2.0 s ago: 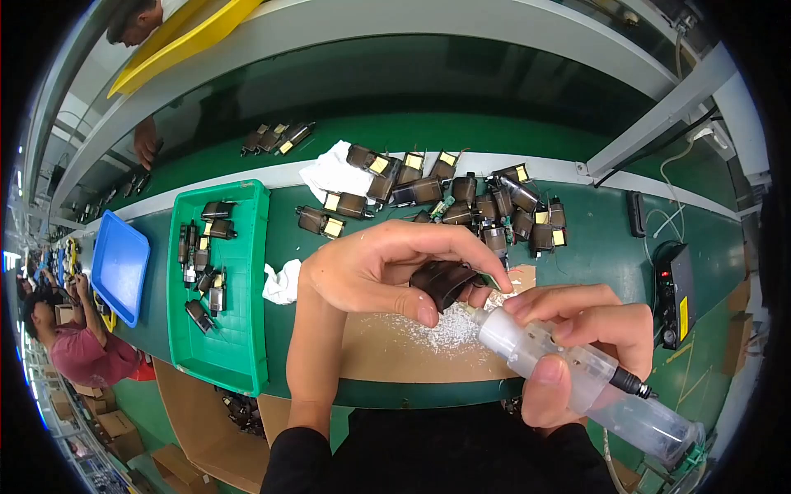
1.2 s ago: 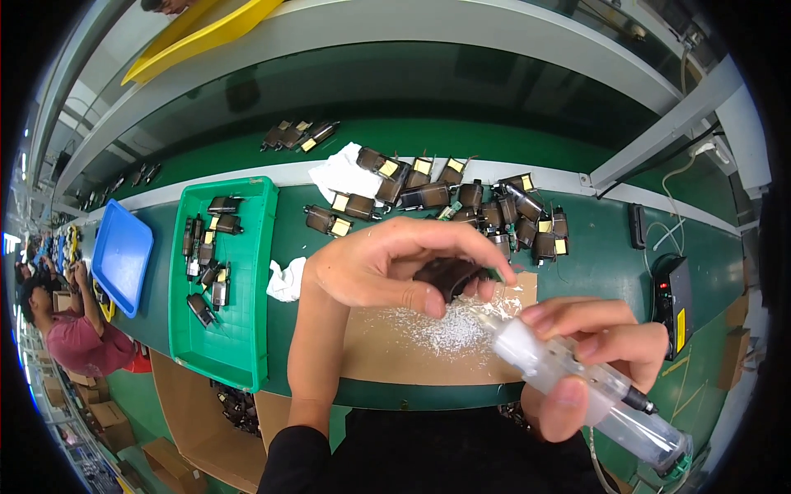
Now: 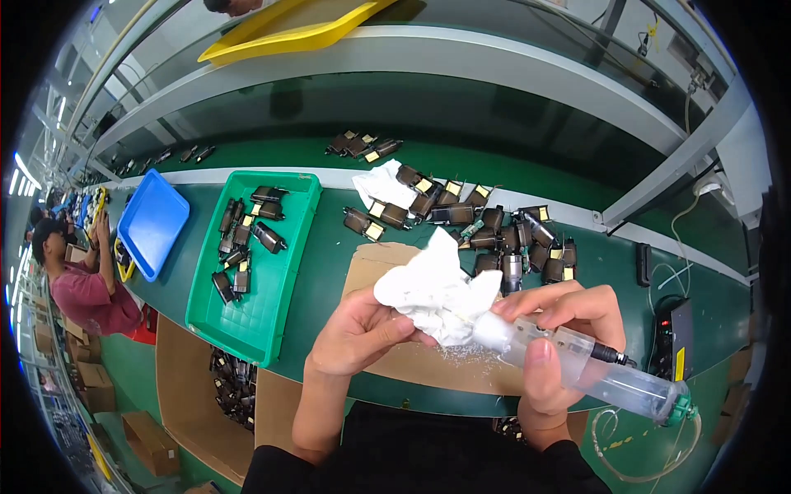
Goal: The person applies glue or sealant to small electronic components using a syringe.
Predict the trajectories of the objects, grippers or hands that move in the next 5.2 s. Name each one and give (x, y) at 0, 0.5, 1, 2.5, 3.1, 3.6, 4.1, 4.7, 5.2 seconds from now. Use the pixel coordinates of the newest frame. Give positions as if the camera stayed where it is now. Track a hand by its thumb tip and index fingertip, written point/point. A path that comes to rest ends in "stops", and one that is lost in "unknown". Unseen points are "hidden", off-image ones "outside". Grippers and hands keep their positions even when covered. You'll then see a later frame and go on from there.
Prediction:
clear glue syringe dispenser: (578, 363) (585, 374) (637, 305) (627, 313) (627, 316) (629, 329) (617, 337) (597, 321) (583, 317)
small crumpled white cloth: (438, 291) (403, 304) (348, 267) stops
dark electronic component with yellow label: hidden hidden hidden (410, 221) (463, 190) (495, 232) (489, 245) (485, 273) (479, 284)
left hand: (408, 322)/(427, 279) (398, 316)/(405, 293) (395, 168)/(374, 126) (433, 233)/(430, 205) (437, 161)/(472, 160) (490, 205)/(528, 207) (508, 272)/(518, 223) (477, 268)/(522, 244) (473, 284)/(517, 259)
right hand: (521, 343)/(549, 312) (542, 351)/(566, 323) (623, 273)/(622, 263) (616, 283)/(619, 270) (635, 296)/(636, 279) (638, 312)/(638, 291) (612, 329)/(625, 309) (566, 317)/(598, 293) (542, 305)/(571, 289)

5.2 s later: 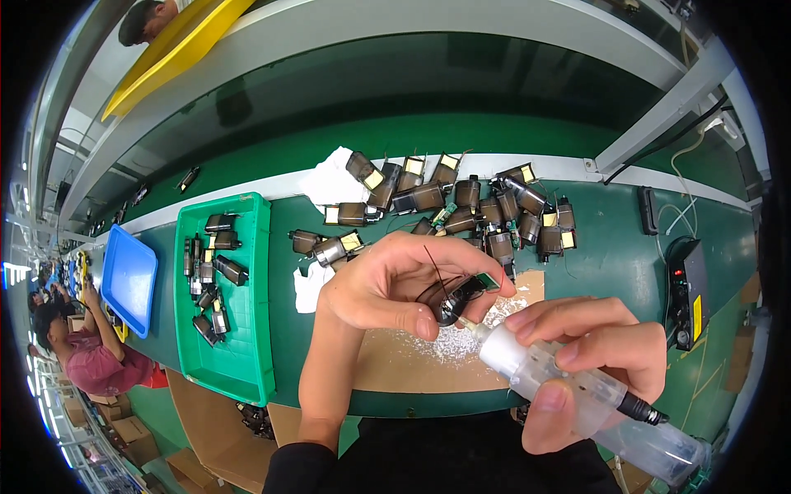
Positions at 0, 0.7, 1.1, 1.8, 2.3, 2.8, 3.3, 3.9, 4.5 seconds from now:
clear glue syringe dispenser: (586, 398) (584, 398) (586, 402) (591, 403) (618, 409) (650, 398) (647, 416) (629, 387) (611, 371)
dark electronic component with yellow label: (455, 300) (444, 298) (441, 298) (443, 298) (418, 251) (236, 310) stops
dark electronic component with yellow label: (337, 248) (337, 248) (337, 248) (337, 248) (337, 248) (337, 248) (305, 227) (463, 234) (444, 266)
left hand: (430, 346)/(496, 278) (427, 345)/(489, 280) (424, 349)/(488, 282) (427, 353)/(491, 290) (436, 293)/(456, 220) (314, 274)/(310, 246) (330, 237)/(309, 219) (443, 231)/(505, 217) (425, 259)/(501, 231)
right hand: (527, 383)/(572, 350) (509, 388)/(573, 343) (513, 390)/(575, 344) (522, 392)/(581, 344) (625, 398)/(637, 346) (663, 375)/(671, 329) (651, 396)/(666, 343) (603, 381)/(647, 326) (580, 360)/(625, 307)

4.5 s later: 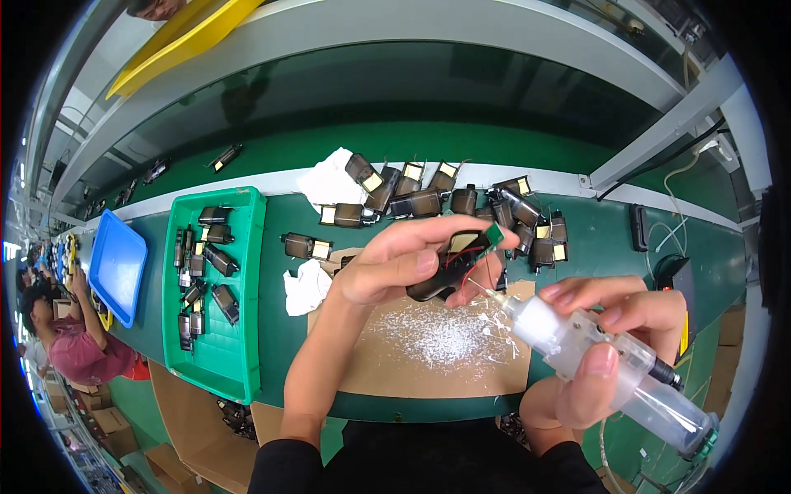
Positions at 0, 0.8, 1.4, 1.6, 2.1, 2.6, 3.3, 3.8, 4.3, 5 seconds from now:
clear glue syringe dispenser: (608, 370) (588, 374) (588, 382) (588, 383) (586, 388) (577, 407) (621, 418) (629, 412) (611, 396) (588, 383)
dark electronic component with yellow label: (447, 268) (454, 283) (446, 290) (444, 292) (439, 297) (439, 289) (250, 285) (189, 281) stops
dark electronic component with yellow label: (307, 247) (307, 247) (307, 247) (307, 247) (307, 247) (307, 247) (311, 243) (363, 197) (450, 257) (459, 282)
left hand: (432, 259)/(501, 239) (421, 301)/(493, 256) (414, 318)/(486, 264) (415, 316)/(484, 265) (405, 327)/(485, 280) (407, 312)/(485, 263) (307, 253)/(314, 223) (374, 198)/(387, 153) (426, 251)/(504, 220) (423, 295)/(499, 257)
right hand: (580, 359)/(620, 311) (547, 347)/(582, 312) (535, 365)/(575, 320) unknown

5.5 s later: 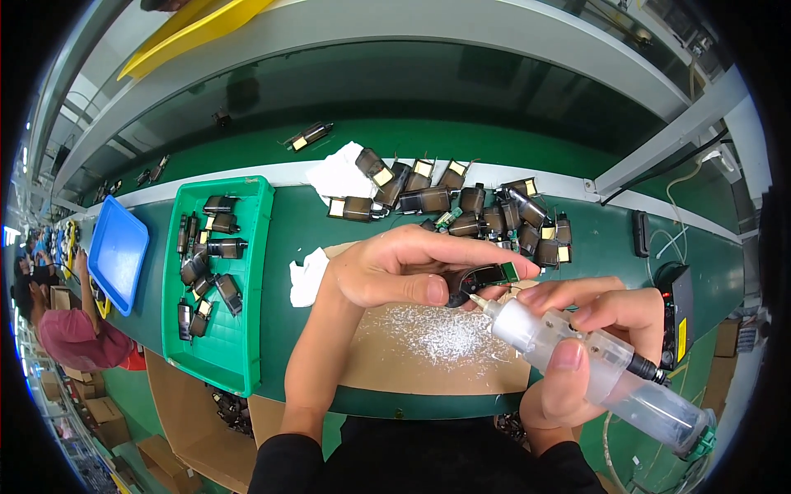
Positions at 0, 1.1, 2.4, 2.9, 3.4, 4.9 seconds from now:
clear glue syringe dispenser: (597, 370) (597, 376) hidden (637, 365) (642, 407) (588, 399)
dark electronic component with yellow label: (470, 283) (467, 288) (221, 258) stops
dark electronic component with yellow label: (372, 259) (372, 259) (372, 259) (383, 247) (421, 209) (460, 286)
left hand: (445, 301)/(516, 257) (445, 305)/(515, 270) (283, 233)/(265, 206) (396, 261)/(383, 235) (382, 168)/(468, 159) (443, 335)/(505, 267)

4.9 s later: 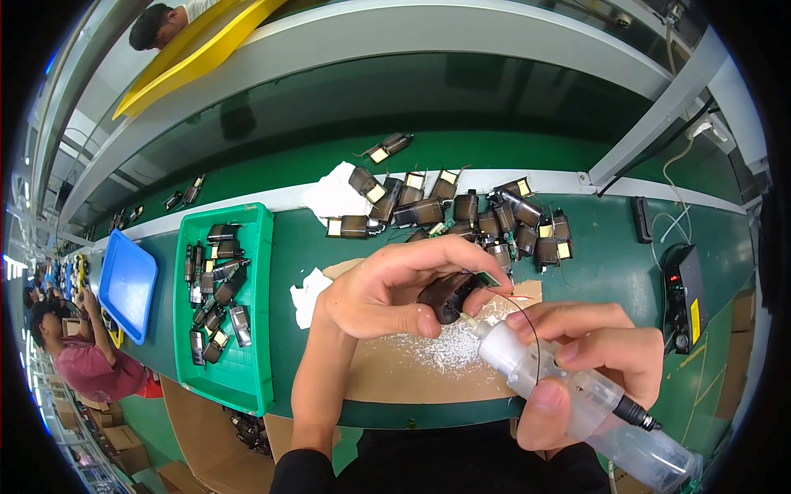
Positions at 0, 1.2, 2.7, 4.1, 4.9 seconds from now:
clear glue syringe dispenser: (581, 401) (586, 411) (647, 437) (596, 389) hidden
dark electronic component with yellow label: (449, 295) (441, 303) (219, 286) stops
dark electronic component with yellow label: (350, 226) (350, 226) (359, 226) (450, 279) (442, 290)
left hand: (429, 345)/(493, 272) (422, 342)/(490, 280) (358, 240)/(362, 211) (424, 297)/(486, 252) (427, 316)/(480, 255)
right hand: (519, 382)/(573, 351) (519, 382)/(569, 351) (653, 444)/(681, 386) (527, 345)/(565, 314) unknown

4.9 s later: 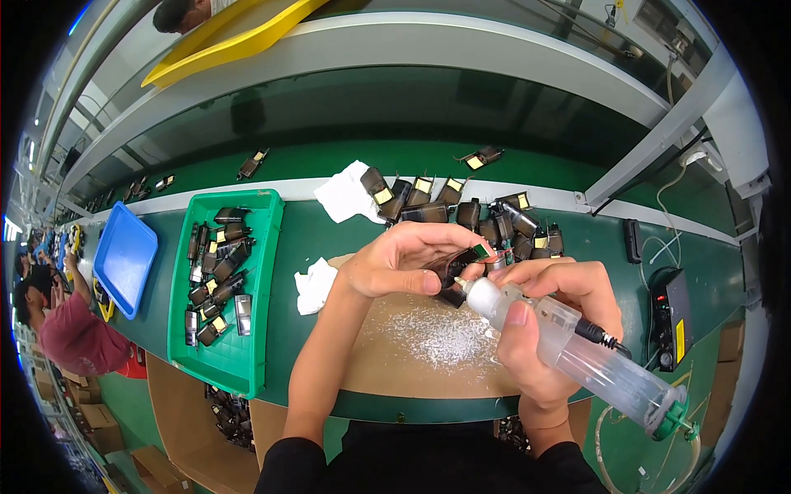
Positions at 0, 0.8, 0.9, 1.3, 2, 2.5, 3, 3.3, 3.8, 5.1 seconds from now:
clear glue syringe dispenser: hidden (574, 355) (572, 355) (572, 353) (639, 358) (698, 337) (696, 336) (666, 345) (618, 348) (598, 341)
dark electronic component with yellow label: (450, 273) (444, 276) (443, 276) (441, 276) (302, 224) hidden hidden hidden hidden hidden
dark electronic component with yellow label: (482, 157) (482, 157) (482, 157) (482, 157) (482, 157) (538, 160) (519, 123) (520, 214) (493, 254) (475, 271)
left hand: (435, 294)/(483, 247) (429, 299)/(482, 253) (429, 300)/(482, 254) (429, 301)/(482, 254) (326, 237)/(329, 194) (516, 168)/(518, 153) (506, 134)/(503, 107) (482, 215)/(506, 181) (463, 256)/(513, 236) (456, 314)/(512, 247)

